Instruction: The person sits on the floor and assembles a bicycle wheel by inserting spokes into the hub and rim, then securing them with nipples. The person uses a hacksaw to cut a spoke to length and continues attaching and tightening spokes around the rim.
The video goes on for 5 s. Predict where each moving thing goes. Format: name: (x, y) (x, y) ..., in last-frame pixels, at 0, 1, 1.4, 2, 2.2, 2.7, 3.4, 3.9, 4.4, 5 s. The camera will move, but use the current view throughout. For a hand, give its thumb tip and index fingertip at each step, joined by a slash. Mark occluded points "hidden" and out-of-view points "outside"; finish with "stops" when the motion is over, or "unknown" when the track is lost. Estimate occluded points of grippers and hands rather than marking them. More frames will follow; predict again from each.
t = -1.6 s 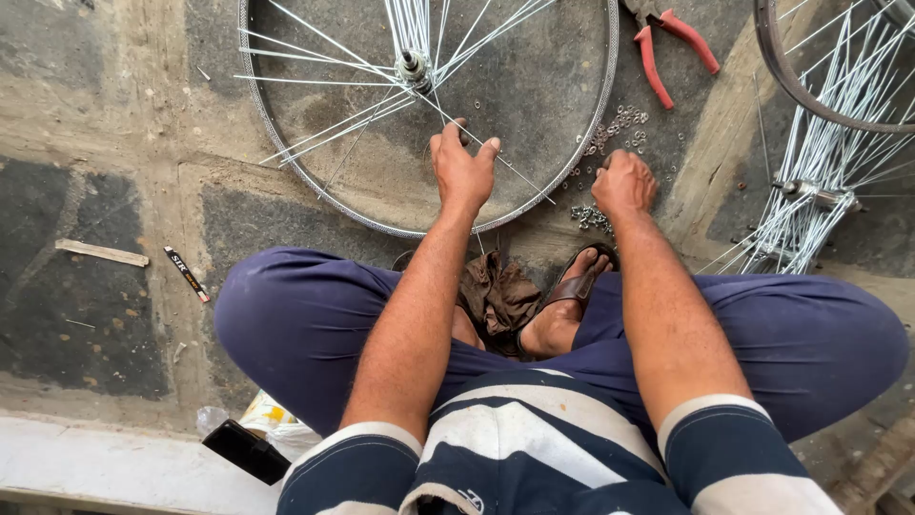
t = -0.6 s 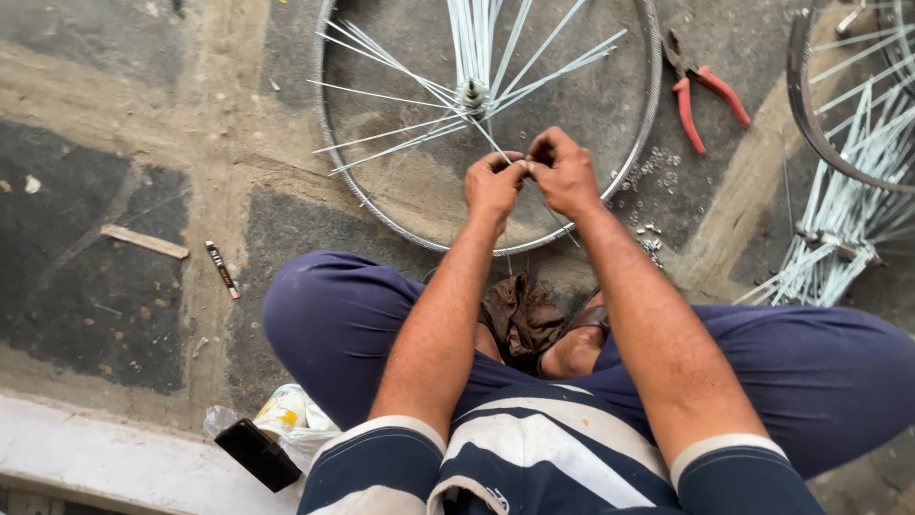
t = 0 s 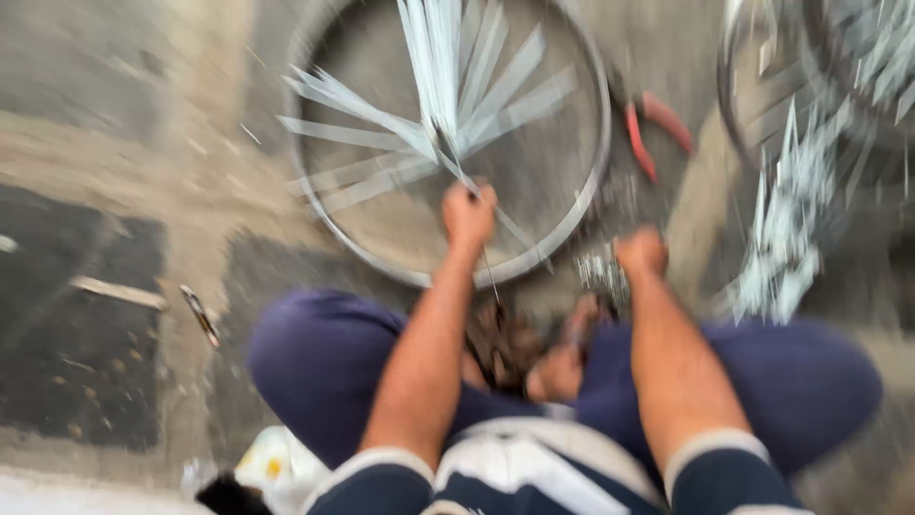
silver bicycle wheel rim: (449, 126) (449, 126) (449, 126) (449, 126) (449, 126) (449, 126) (431, 74) (433, 157) (498, 217) (502, 230)
wheel hub with spokes: (443, 146) (438, 144) (443, 142) (441, 140) (440, 136) (442, 136) (415, 116) (418, 91) (416, 96) (416, 111)
left hand: (488, 191)/(482, 185) (483, 188)/(485, 182) (487, 189)/(490, 184) (483, 186)/(489, 183) (483, 183)/(487, 183) (490, 183)/(490, 177) (467, 163)/(465, 157) (468, 142)/(461, 139) (466, 136)/(465, 132) (463, 137)/(463, 132)
right hand: (616, 245)/(626, 239) (493, 189)/(489, 183) (494, 190)/(492, 184) (494, 187)/(493, 177) (495, 183)/(494, 170) (525, 180)/(532, 164) (594, 105)/(607, 109) (624, 99)/(612, 122) (631, 113)/(619, 152) (619, 145)/(609, 173)

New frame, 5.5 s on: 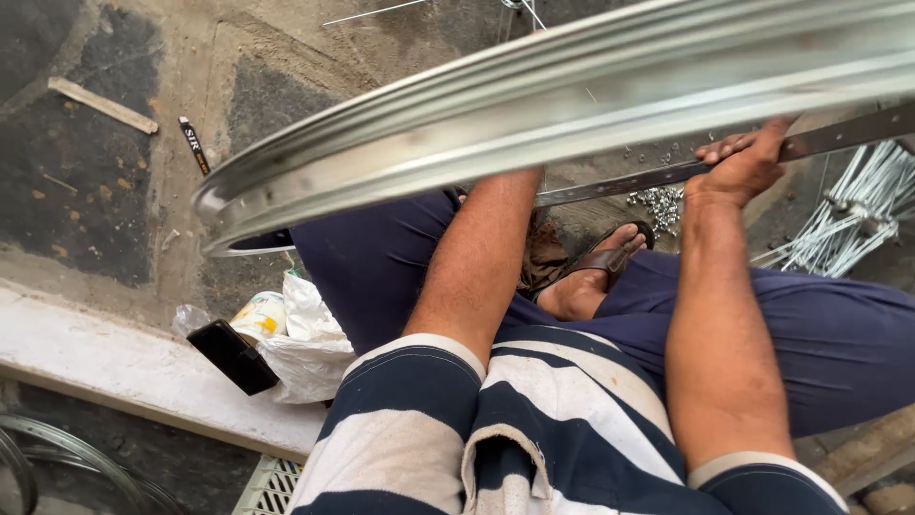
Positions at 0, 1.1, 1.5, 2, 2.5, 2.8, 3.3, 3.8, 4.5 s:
silver bicycle wheel rim: (586, 129) (598, 138) (605, 223) (604, 232) (602, 225) (592, 205) (622, 289) (564, 125) (568, 29)
wheel hub with spokes: (518, 1) hidden hidden (502, 8) (498, 9) (497, 15) (499, 14) (501, 20) (516, 7)
left hand: (561, 56)/(563, 43) (554, 51)/(552, 42) (553, 47)/(550, 39) (554, 49)/(550, 41) (550, 53)/(547, 45) (547, 58)/(546, 50) (549, 58)/(547, 50) (558, 54)/(555, 45) (554, 77)/(556, 72)
right hand: (794, 114)/(751, 141) (812, 107)/(803, 95) (820, 95)/(771, 133) (793, 87)/(747, 125) (794, 86)/(749, 121) (892, 71)/(839, 108) (876, 78)/(839, 102) (827, 63)/(806, 82) (739, 33)/(729, 53)

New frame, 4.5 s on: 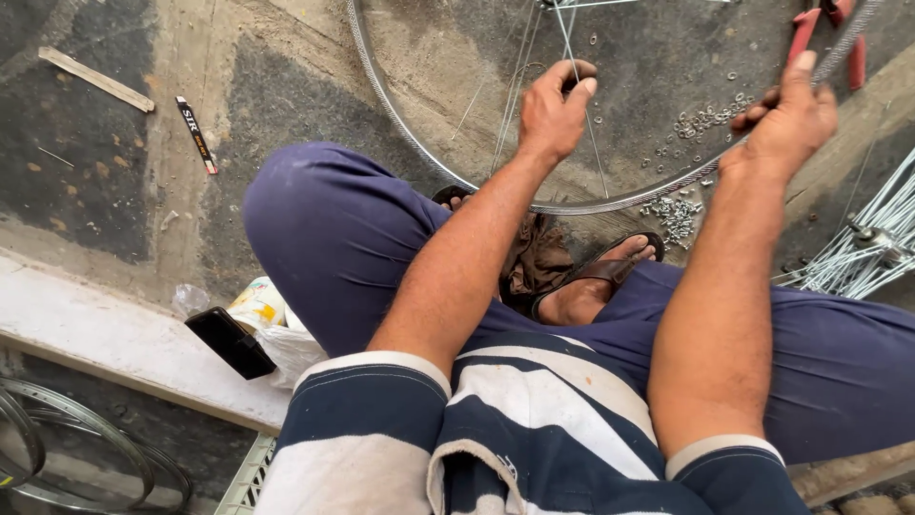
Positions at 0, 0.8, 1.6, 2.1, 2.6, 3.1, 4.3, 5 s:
silver bicycle wheel rim: (608, 36) (601, 36) (597, 45) (600, 50) (601, 49) (604, 46) outside outside
left hand: (587, 85)/(591, 77) (587, 84)/(590, 76) (589, 88)/(592, 80) (589, 89)/(591, 81) (588, 92)/(590, 86) (587, 94)/(588, 88) (586, 105)/(591, 93) (584, 93)/(589, 78)
right hand: (810, 54)/(794, 74) (830, 46)/(806, 75) (797, 65)/(781, 88) (807, 68)/(785, 95) (805, 70)/(786, 93) (817, 67)/(794, 94) (706, 29)/outside (609, 108)/(620, 95)

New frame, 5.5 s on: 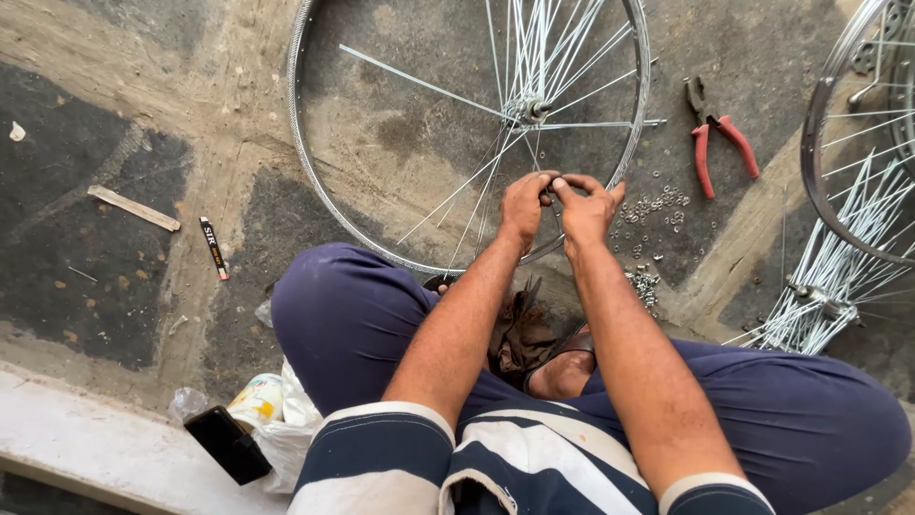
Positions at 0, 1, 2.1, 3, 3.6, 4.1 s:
silver bicycle wheel rim: (469, 93) (470, 92) (478, 90) (489, 93) (484, 86) (482, 88)
left hand: (546, 178)/(560, 174) (612, 224)/(604, 183) (608, 230)/(601, 192) stops
right hand: (558, 181)/(564, 179) (663, 235)/(666, 226) (658, 228)/(649, 241) (665, 234)/(650, 249) (664, 227)/(646, 254) (661, 223)/(643, 245)

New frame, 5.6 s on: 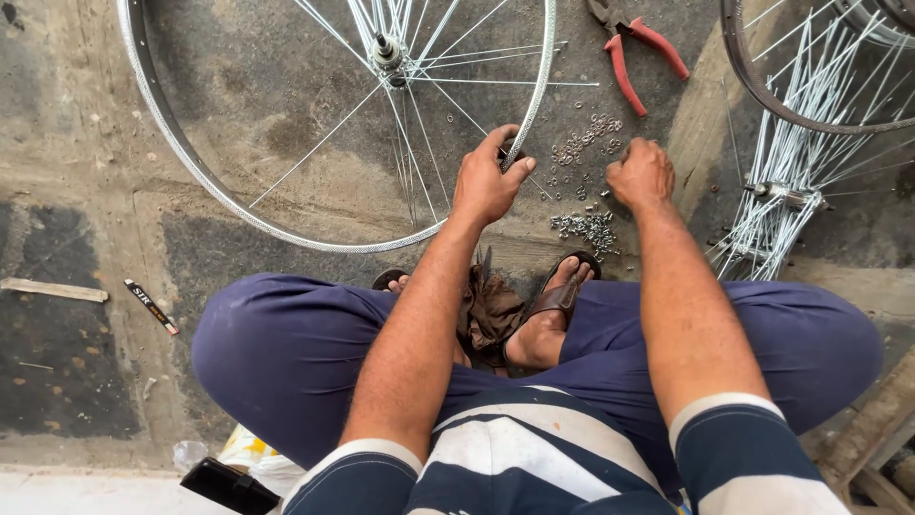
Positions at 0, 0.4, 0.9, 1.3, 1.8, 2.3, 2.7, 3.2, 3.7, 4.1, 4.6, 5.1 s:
silver bicycle wheel rim: (337, 57) (330, 63) (364, 69) (349, 65) (340, 65) (340, 64) (342, 65) (340, 64) (342, 46) (325, 41) (343, 40) (360, 40)
wheel hub with spokes: (389, 60) (385, 60) (389, 46) (387, 51) (383, 49) (381, 50) (381, 51) (381, 50) (386, 66) (373, 46) (384, 43) (398, 65)
small metal spoke nipple: hidden (602, 189) (604, 152) (564, 192) (559, 188) (558, 185) (557, 183) (555, 184) hidden hidden hidden hidden
left hand: (532, 164)/(517, 132) (531, 158)/(513, 125) (543, 142)/(520, 106) (539, 148)/(519, 111) (529, 157)/(513, 119) (530, 154)/(515, 116) (531, 154)/(517, 116) (529, 157)/(517, 119) (528, 158)/(516, 120) (521, 138)/(510, 104) (532, 142)/(520, 105) (537, 155)/(525, 115)
right hand: (620, 163)/(627, 157) (613, 185)/(622, 182) (604, 143)/(606, 141) (574, 187)/(574, 174) (564, 191)/(582, 173) (565, 187)/(581, 174) (564, 186)/(580, 175) (562, 186)/(578, 175) (567, 172)/(561, 191) (549, 152)/(542, 162) (563, 145)/(550, 173) (575, 160)/(560, 188)

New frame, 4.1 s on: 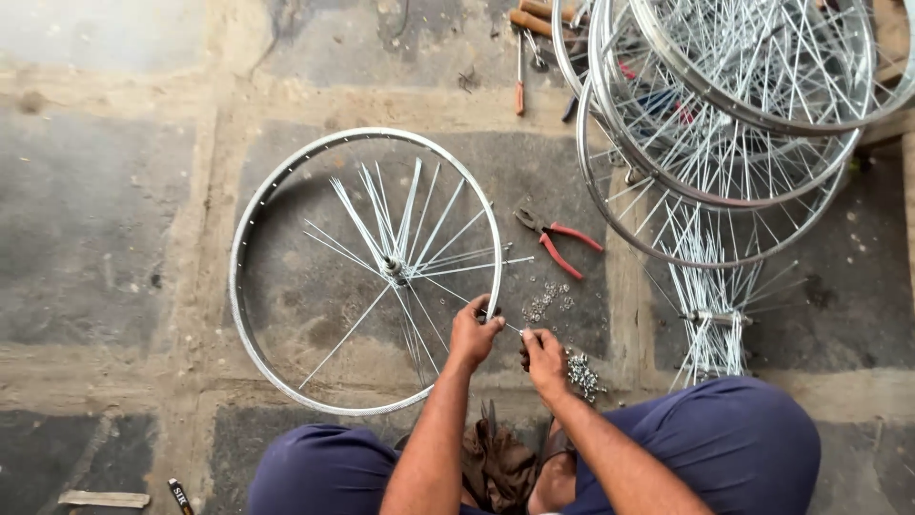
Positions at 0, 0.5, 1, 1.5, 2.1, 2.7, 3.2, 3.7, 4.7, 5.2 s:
silver bicycle wheel rim: (366, 272) (377, 270) (388, 270) (388, 267) (387, 272) stops
wheel hub with spokes: (396, 272) (403, 269) (412, 281) (411, 276) stops
left hand: (501, 319)/(491, 298) (509, 321)/(498, 297) (516, 330)/(503, 304) (518, 329)/(506, 305) (517, 329)/(504, 305) (516, 330)/(505, 307) (515, 330)/(503, 307) (515, 329)/(503, 306) (515, 330)/(502, 307) (504, 305)/(513, 312)
right hand: (527, 329)/(524, 337) (536, 323)/(533, 346) (549, 334)/(544, 357) (546, 339)/(541, 357) (546, 334)/(542, 353) (547, 334)/(542, 357) (540, 334)/(540, 356) (540, 336)/(533, 355) (545, 335)/(541, 358) (553, 323)/(515, 323)

